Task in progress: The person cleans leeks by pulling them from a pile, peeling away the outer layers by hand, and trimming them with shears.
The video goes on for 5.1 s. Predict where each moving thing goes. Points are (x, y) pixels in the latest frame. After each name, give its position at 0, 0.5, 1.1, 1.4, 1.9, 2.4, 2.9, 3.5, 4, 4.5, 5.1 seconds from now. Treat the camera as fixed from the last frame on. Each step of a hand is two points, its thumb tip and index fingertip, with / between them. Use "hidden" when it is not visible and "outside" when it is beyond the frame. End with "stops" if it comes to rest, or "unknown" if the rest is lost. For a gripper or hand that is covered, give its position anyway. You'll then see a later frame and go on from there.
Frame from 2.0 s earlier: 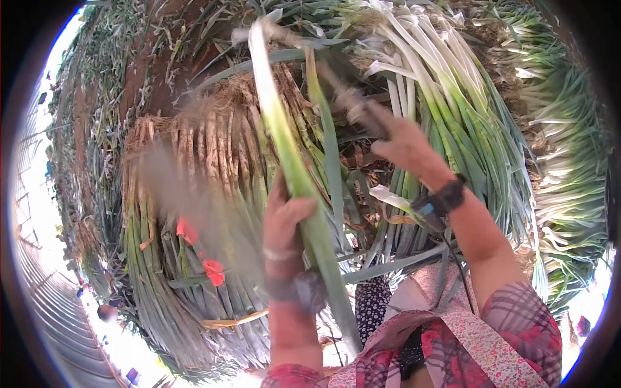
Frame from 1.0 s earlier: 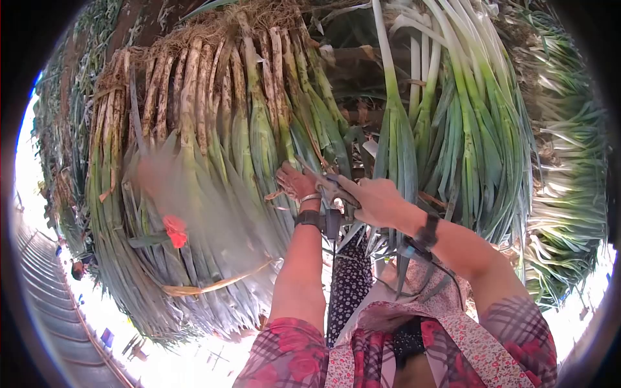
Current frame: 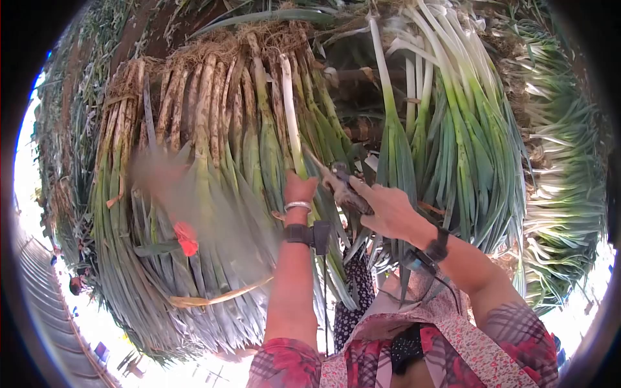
metal trimming tool with dark handle: (343, 187) (320, 103) (484, 114) (395, 160) (341, 174) (379, 192) (382, 175) (367, 131) (353, 70) (399, 181) (372, 122)
leek: (297, 155) (296, 154) (433, 71) (417, 105) stops
leek: hidden hidden hidden (289, 162) (284, 150) (291, 151) (319, 116) (333, 115) (333, 118) (335, 122) (337, 141)
left hand: (312, 178)/(295, 171) (301, 178)/(288, 172) (445, 86)/(422, 69) (322, 166)/(306, 162) (305, 171)/(281, 161) (314, 180)/(298, 174) (322, 140)/(303, 134) (344, 143)/(329, 134) (346, 149)/(333, 145) (343, 143)/(328, 137) (352, 170)/(335, 155)
right hand: (364, 215)/(355, 178) (340, 131)/(333, 93) (479, 136)/(486, 95) (418, 194)/(409, 155) (361, 201)/(353, 169) (394, 216)/(385, 178) (398, 206)/(393, 166) (386, 159)/(379, 126) (368, 93)/(361, 64) (425, 215)/(413, 173) (391, 150)/(382, 114)

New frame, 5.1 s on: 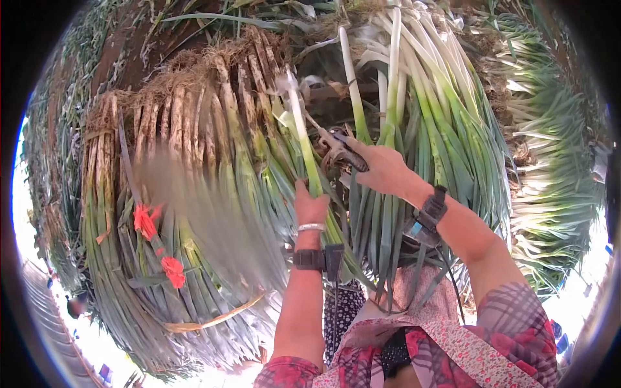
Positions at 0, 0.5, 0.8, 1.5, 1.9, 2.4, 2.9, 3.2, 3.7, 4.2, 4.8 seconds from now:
metal trimming tool with dark handle: (340, 148) (328, 127) (336, 141) (335, 207) (310, 189) (323, 193) (317, 187) (329, 225) (295, 173) (301, 194) (344, 152)
leek: (310, 165) (313, 192) (320, 201) (347, 134) stops
leek: hidden hidden (284, 164) (284, 164) (260, 151) (264, 166) (271, 186) (271, 194) (285, 232) (284, 245) (276, 251)
left hand: (325, 195)/(308, 181) (329, 223)/(320, 205) (340, 238)/(329, 200) (282, 179)/(267, 174) (284, 172)/(261, 167) (294, 171)/(276, 167) (309, 186)/(293, 183) (312, 199)/(297, 198) (320, 225)/(310, 222) (319, 242)/(314, 239) (322, 234)/(314, 228)
right hand: (361, 176)/(351, 139) (346, 155)/(340, 119) (359, 166)/(348, 129) (365, 225)/(344, 198) (328, 209)/(316, 181) (349, 216)/(332, 185) (341, 218)/(325, 183) (352, 248)/(336, 212) (322, 197)/(303, 162) (322, 215)/(306, 182) (368, 199)/(365, 143)

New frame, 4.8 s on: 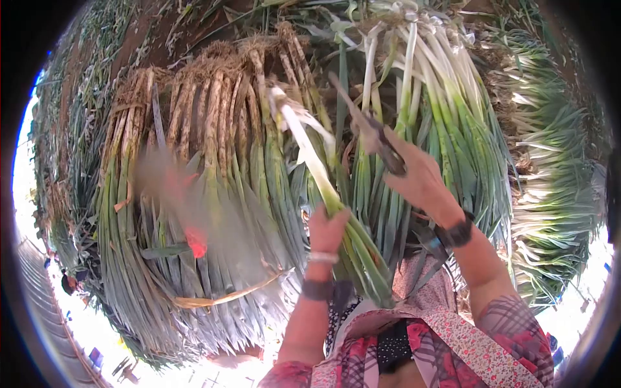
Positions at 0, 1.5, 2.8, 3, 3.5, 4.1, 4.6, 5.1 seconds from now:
metal trimming tool with dark handle: (374, 136) (321, 147) hidden hidden (429, 112) (405, 96) (396, 82) (399, 96)
leek: (367, 102) (367, 102) (367, 102) (367, 102) (367, 102) (379, 102) (396, 117) (381, 131)
leek: (329, 194) (323, 203) hidden (500, 104) (404, 146) (395, 152) stops
left hand: (346, 210)/(337, 206) (339, 215)/(327, 203) (599, 169)/(595, 113) (507, 135)/(483, 95) (409, 166)/(396, 151) (383, 131)/(368, 124) (383, 150)/(378, 147) (384, 166)/(375, 165)
right hand: (391, 175)/(390, 130) (340, 170)/(330, 142) (573, 91)/(563, 52) (502, 101)/(491, 69) (444, 138)/(438, 108) (417, 117)/(414, 93) (408, 101)/(404, 78) (409, 113)/(406, 91)

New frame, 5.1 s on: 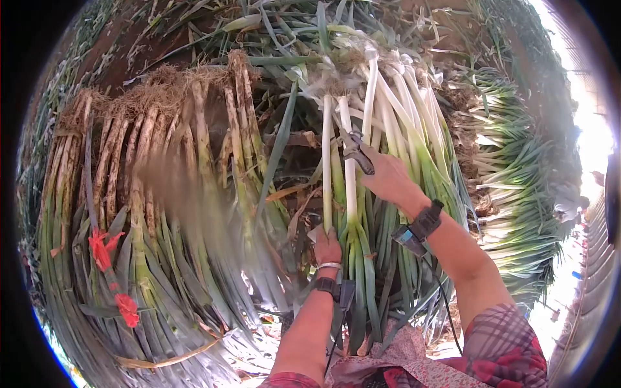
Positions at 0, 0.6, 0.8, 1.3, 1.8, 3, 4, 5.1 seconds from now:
metal trimming tool with dark handle: (355, 151) (372, 146) (362, 179) (289, 242) (280, 229) (275, 222) (244, 198) (352, 189)
leek: (328, 209) (322, 212) (312, 148) stops
leek: hidden hidden (245, 205) (244, 182) (244, 193) (242, 213) (248, 263) (322, 208)
left hand: (332, 228)/(322, 224) (331, 225)/(317, 219) (294, 225)/(286, 228) (256, 203)/(236, 199) (257, 220)/(241, 213) (262, 243)/(243, 229) (267, 286)/(261, 268) (331, 241)/(315, 223)
right hand: (365, 174)/(364, 145) (382, 170)/(383, 140) (374, 210)/(372, 171) (309, 259)/(300, 234) (302, 258)/(291, 221) (293, 248)/(284, 215) (264, 226)/(254, 191) (367, 217)/(365, 179)

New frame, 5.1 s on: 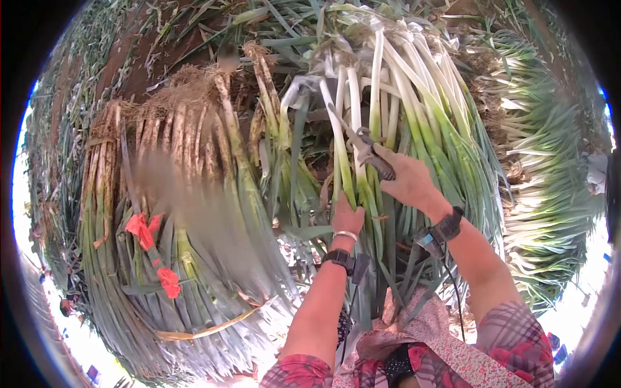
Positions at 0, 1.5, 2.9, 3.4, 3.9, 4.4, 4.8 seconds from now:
metal trimming tool with dark handle: (370, 153) (321, 193) (318, 200) (291, 145) (353, 132) (347, 170) (330, 191)
leek: (346, 175) (308, 140) stops
leek: (281, 145) (282, 161) (288, 219) (287, 213) (327, 197) (325, 182) (325, 182)
leek: hidden hidden hidden hidden (290, 156) (297, 155) (294, 175)
left hand: (359, 207)/(344, 192) (298, 169)/(283, 168) (314, 236)/(301, 225) (314, 239)/(301, 225) (350, 247)/(338, 219) (305, 166)/(294, 165) (311, 194)/(295, 189)
right hand: (386, 179)/(381, 143) (341, 212)/(330, 184) (334, 227)/(326, 195) (308, 166)/(301, 136) (364, 162)/(363, 124) (364, 190)/(356, 164) (347, 210)/(338, 187)

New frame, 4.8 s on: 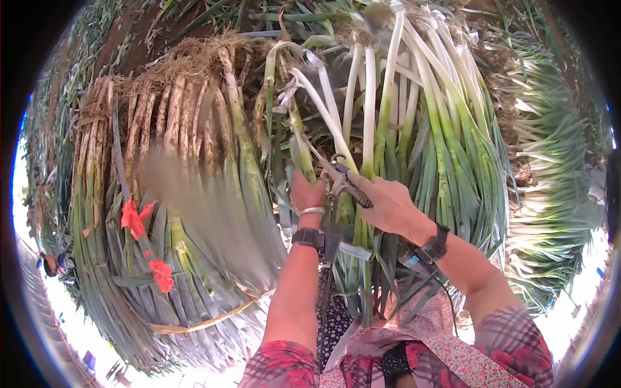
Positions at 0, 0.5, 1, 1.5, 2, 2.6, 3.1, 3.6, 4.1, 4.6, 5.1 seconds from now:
metal trimming tool with dark handle: (343, 180) (339, 209) (309, 137) (321, 153) (336, 134) (347, 123) (442, 160) (456, 114) (314, 211) (320, 185) (316, 180)
leek: (349, 163) (349, 163) (349, 163) (349, 163) (349, 163) (351, 154) (425, 168) (413, 168) (385, 174) stops
leek: (306, 160) (308, 193) (307, 196) (308, 199) (335, 184) (337, 155) (401, 167) (394, 160) (369, 167) stops
leek: (244, 141) (244, 141) (244, 141) (244, 141) (244, 141) (244, 141) (244, 141) (244, 141) (246, 141) (275, 140) (277, 153)
left hand: (319, 180)/(302, 174) (325, 212)/(306, 202) (324, 216)/(311, 201) (325, 223)/(312, 204) (344, 202)/(329, 188) (368, 171)/(341, 155) (417, 203)/(405, 165) (415, 191)/(398, 156) (241, 170)/(225, 166) (274, 160)/(266, 153) (280, 189)/(265, 177)
right hand: (361, 203)/(353, 176) (358, 237)/(346, 199) (326, 165)/(318, 128) (340, 179)/(331, 142) (359, 161)/(346, 125) (366, 151)/(356, 115) (453, 194)/(453, 154) (458, 143)/(459, 110) (345, 233)/(324, 201) (338, 222)/(334, 178) (332, 215)/(329, 175)

